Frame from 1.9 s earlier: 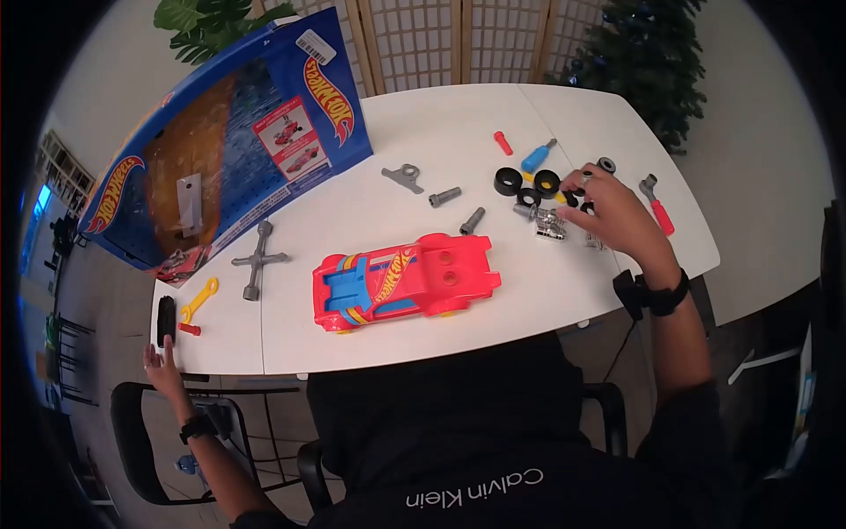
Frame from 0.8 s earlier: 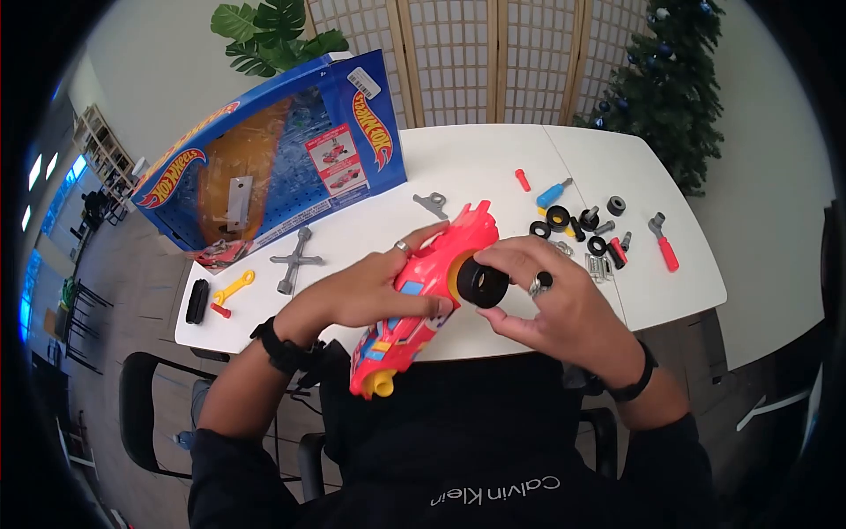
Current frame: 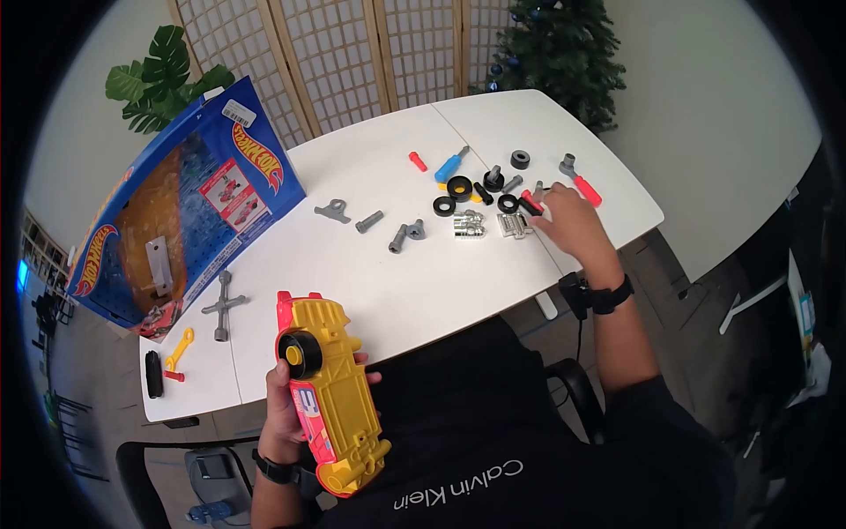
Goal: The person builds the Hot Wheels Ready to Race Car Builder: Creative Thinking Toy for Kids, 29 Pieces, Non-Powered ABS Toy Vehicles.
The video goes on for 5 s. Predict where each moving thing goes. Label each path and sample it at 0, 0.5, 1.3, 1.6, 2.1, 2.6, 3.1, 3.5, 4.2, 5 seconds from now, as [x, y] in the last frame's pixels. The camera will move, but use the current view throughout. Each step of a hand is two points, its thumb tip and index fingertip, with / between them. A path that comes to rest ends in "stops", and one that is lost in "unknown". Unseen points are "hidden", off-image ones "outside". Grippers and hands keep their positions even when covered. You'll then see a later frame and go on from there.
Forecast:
red and yellow toy car body: [333, 394] [335, 390] [362, 381] [373, 380] [369, 383] [358, 393] [334, 391] [335, 388] [356, 383] [360, 379]
large black wheel: [299, 353] [290, 355] [318, 353] [329, 355] [328, 357] [322, 370] [297, 351] [294, 348] [318, 358] [321, 359]
black wheel rim ring: [508, 204] [502, 204] [280, 379] [302, 381] [298, 379] [305, 383] [294, 351] [291, 350] [316, 361] [317, 362]
black bolt: [529, 206] [529, 206] [529, 206] [529, 206] [529, 206] [529, 206] [528, 205] [528, 205] [311, 373] [306, 366]
left hand: [275, 354]/[344, 330] [267, 368]/[319, 334] [307, 370]/[317, 336] [320, 376]/[325, 339] [314, 374]/[322, 334] [300, 373]/[327, 333] [272, 349]/[312, 329] [260, 343]/[313, 328] [294, 366]/[300, 329] [299, 364]/[296, 331]
right hand: [532, 218]/[534, 197] [515, 208]/[507, 202] [324, 352]/[308, 330] [321, 361]/[311, 341] [333, 380]/[304, 336] [343, 394]/[316, 359] [524, 201]/[524, 191] [533, 214]/[539, 202] [350, 373]/[319, 366] [332, 384]/[305, 360]

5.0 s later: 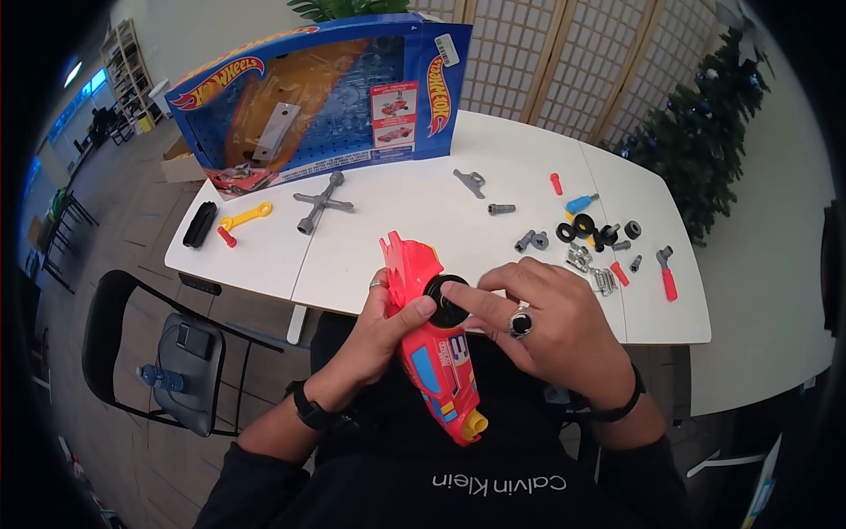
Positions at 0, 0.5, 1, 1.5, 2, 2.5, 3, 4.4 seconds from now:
red and yellow toy car body: [435, 339] [434, 356] [437, 355] [444, 358] [443, 350] [436, 365] [435, 348] [439, 354]
large black wheel: [444, 300] [422, 293] [424, 296] [440, 306] [453, 309] [425, 306] [432, 303] [428, 437]
black wheel rim ring: [448, 300] [423, 294] [426, 297] [443, 307] [458, 309] [445, 307] [433, 304] [416, 449]
black bolt: [449, 298] [462, 301] [474, 304] [487, 308] [472, 307] [460, 306] [450, 305] hidden
left hand: [427, 293]/[415, 264] [413, 293]/[418, 271] [417, 301]/[421, 275] [429, 304]/[425, 264] [437, 307]/[425, 264] [433, 341]/[424, 275] [433, 324]/[425, 266] [406, 479]/[473, 267]
right hand: [462, 326]/[460, 291] [466, 321]/[467, 297] [470, 320]/[471, 293] [469, 331]/[494, 308] [480, 326]/[477, 310] [475, 323]/[480, 329] [552, 274]/[567, 258] [508, 406]/[471, 300]

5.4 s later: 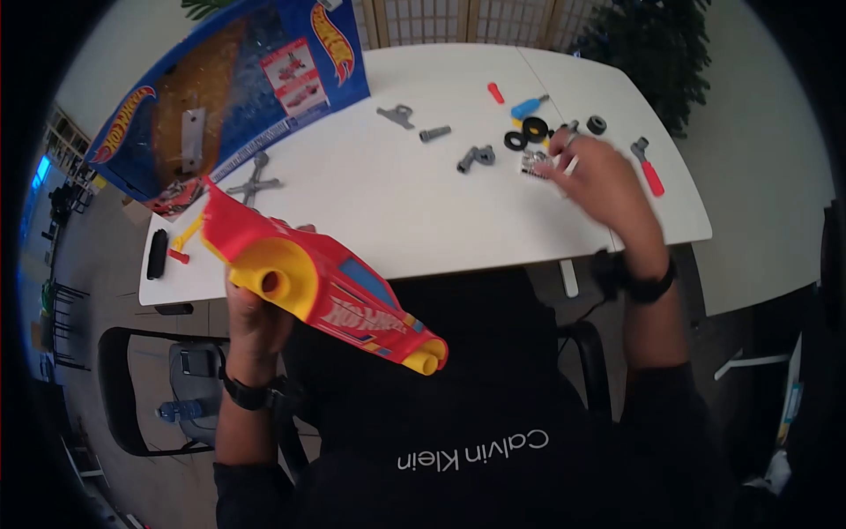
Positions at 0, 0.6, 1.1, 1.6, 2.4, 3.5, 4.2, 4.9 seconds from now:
red and yellow toy car body: [330, 288] [340, 295] [368, 280] [380, 295] [372, 280] [361, 285] [365, 279] [359, 297]
large black wheel: [534, 128] [533, 126] [365, 271] [352, 269] [341, 244] [345, 256] [353, 254] [314, 254]
black wheel rim ring: [516, 140] [516, 140] [516, 140] [516, 140] [511, 122] [337, 256] [362, 252] [310, 254]
left hand: [241, 294]/[257, 212] [271, 302]/[302, 221] [335, 272]/[339, 225] [333, 290]/[336, 232] [309, 262]/[332, 227] [335, 276]/[326, 228] [339, 280]/[323, 233] [277, 269]/[330, 231]
right hand: [539, 166]/[557, 158] [545, 135]/[528, 113] [407, 305]/[359, 239] [369, 317]/[351, 236] [513, 129]/[501, 110] [351, 280]/[334, 235] [341, 262]/[388, 263] [613, 177]/[618, 167]

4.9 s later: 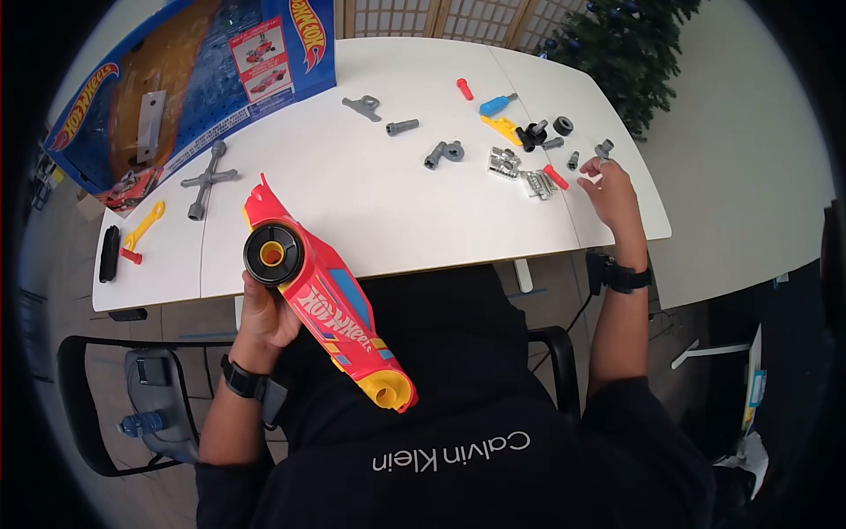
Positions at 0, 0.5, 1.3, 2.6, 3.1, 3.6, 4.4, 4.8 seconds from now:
large black wheel: hidden hidden hidden [258, 283] [254, 284] [259, 286] [262, 306] [267, 303]
large black wheel: [275, 253] [293, 249] [303, 246] [314, 252] [312, 255] [315, 258] [333, 278] [331, 273]
black wheel rim ring: [271, 253] [292, 249] [308, 244] [331, 246] [329, 249] [331, 252] [350, 271] [345, 268]
black bolt: [525, 139] [527, 139] [519, 116] [288, 262] [324, 251] [301, 264] hidden hidden
left hand: [237, 270]/[292, 227] [255, 273]/[303, 232] [266, 270]/[300, 225] [299, 284]/[291, 231] [295, 286]/[285, 231] [303, 289]/[289, 231] [327, 312]/[276, 251] [328, 306]/[281, 247]
right hand: [580, 178]/[585, 168] [535, 156]/[529, 142] [533, 123]/[531, 108] [337, 261]/[306, 227] [323, 271]/[313, 216] [337, 263]/[317, 244] [350, 292]/[333, 267] [355, 286]/[356, 265]

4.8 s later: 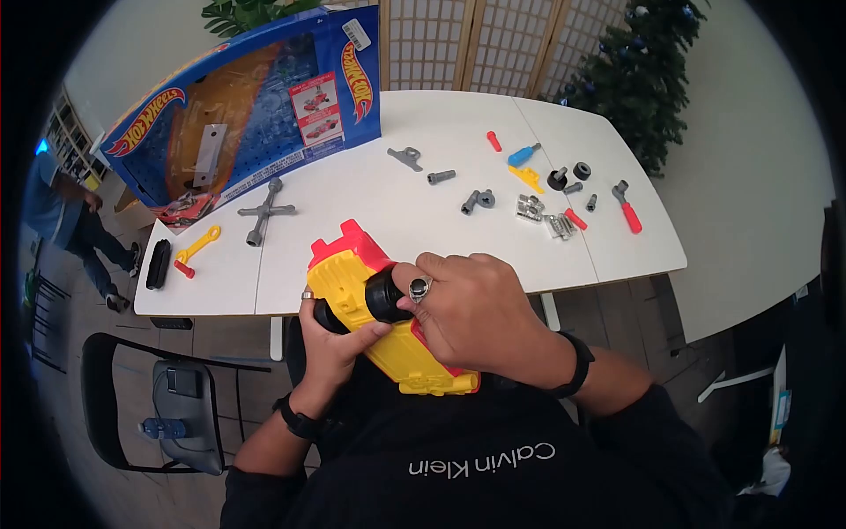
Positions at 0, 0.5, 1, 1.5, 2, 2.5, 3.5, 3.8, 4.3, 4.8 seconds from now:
red and yellow toy car body: [386, 317] [386, 302] [377, 278] [406, 274] [410, 257] [421, 248] stops
large black wheel: [329, 316] [320, 306] [306, 303] [341, 301] [376, 298] [378, 286] hidden hidden hidden hidden
large black wheel: [386, 295] [371, 279] [311, 238] [327, 294] [353, 267] [361, 247] [362, 254] stops
black wheel rim ring: [398, 292] [373, 276] [311, 230] [322, 293] [351, 266] [357, 245] [358, 253] stops
black bolt: hidden [374, 275] [311, 227] [319, 292] [350, 266] hidden hidden hidden hidden hidden
left hand: [384, 320]/[342, 272] [364, 300]/[334, 262] [253, 271]/[305, 241] [327, 329]/[314, 264] [353, 296]/[361, 239] [387, 276]/[377, 211] [387, 274]/[377, 226] [385, 273]/[375, 226] stops
right hand: [411, 301]/[413, 284] [416, 303]/[427, 274] [444, 314]/[440, 275] [480, 283]/[475, 231] [471, 261]/[476, 221] [565, 157]/[571, 142] [563, 176]/[559, 160] [559, 179]/[553, 163] [552, 180]/[550, 165] [547, 180]/[549, 165]

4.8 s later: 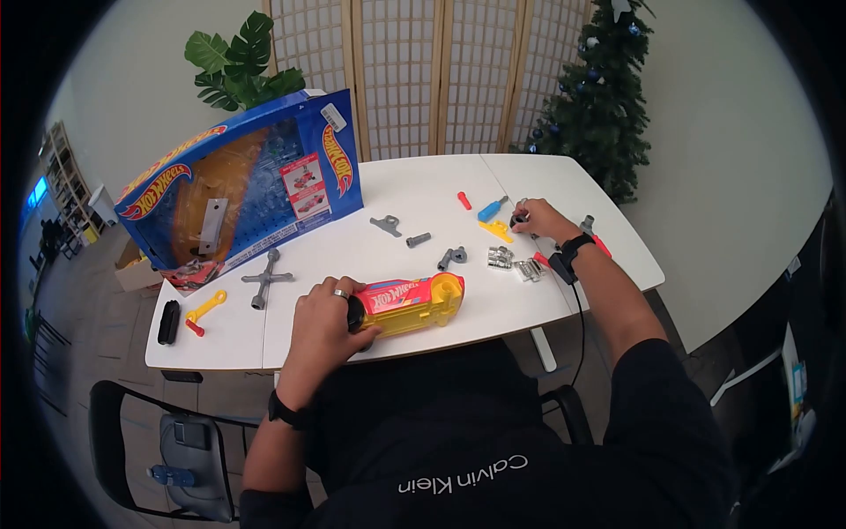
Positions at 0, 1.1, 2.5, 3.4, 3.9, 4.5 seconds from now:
small black wheel with gray hub: [518, 221] [449, 282] stops
gray bolt: [539, 232] [539, 232] [539, 232] [453, 268] stops
right hand: [515, 228]/[516, 214] [452, 300]/[439, 270] [554, 234]/[545, 220] [459, 263]/[450, 258] [448, 275]/[455, 262] [444, 275]/[444, 263]

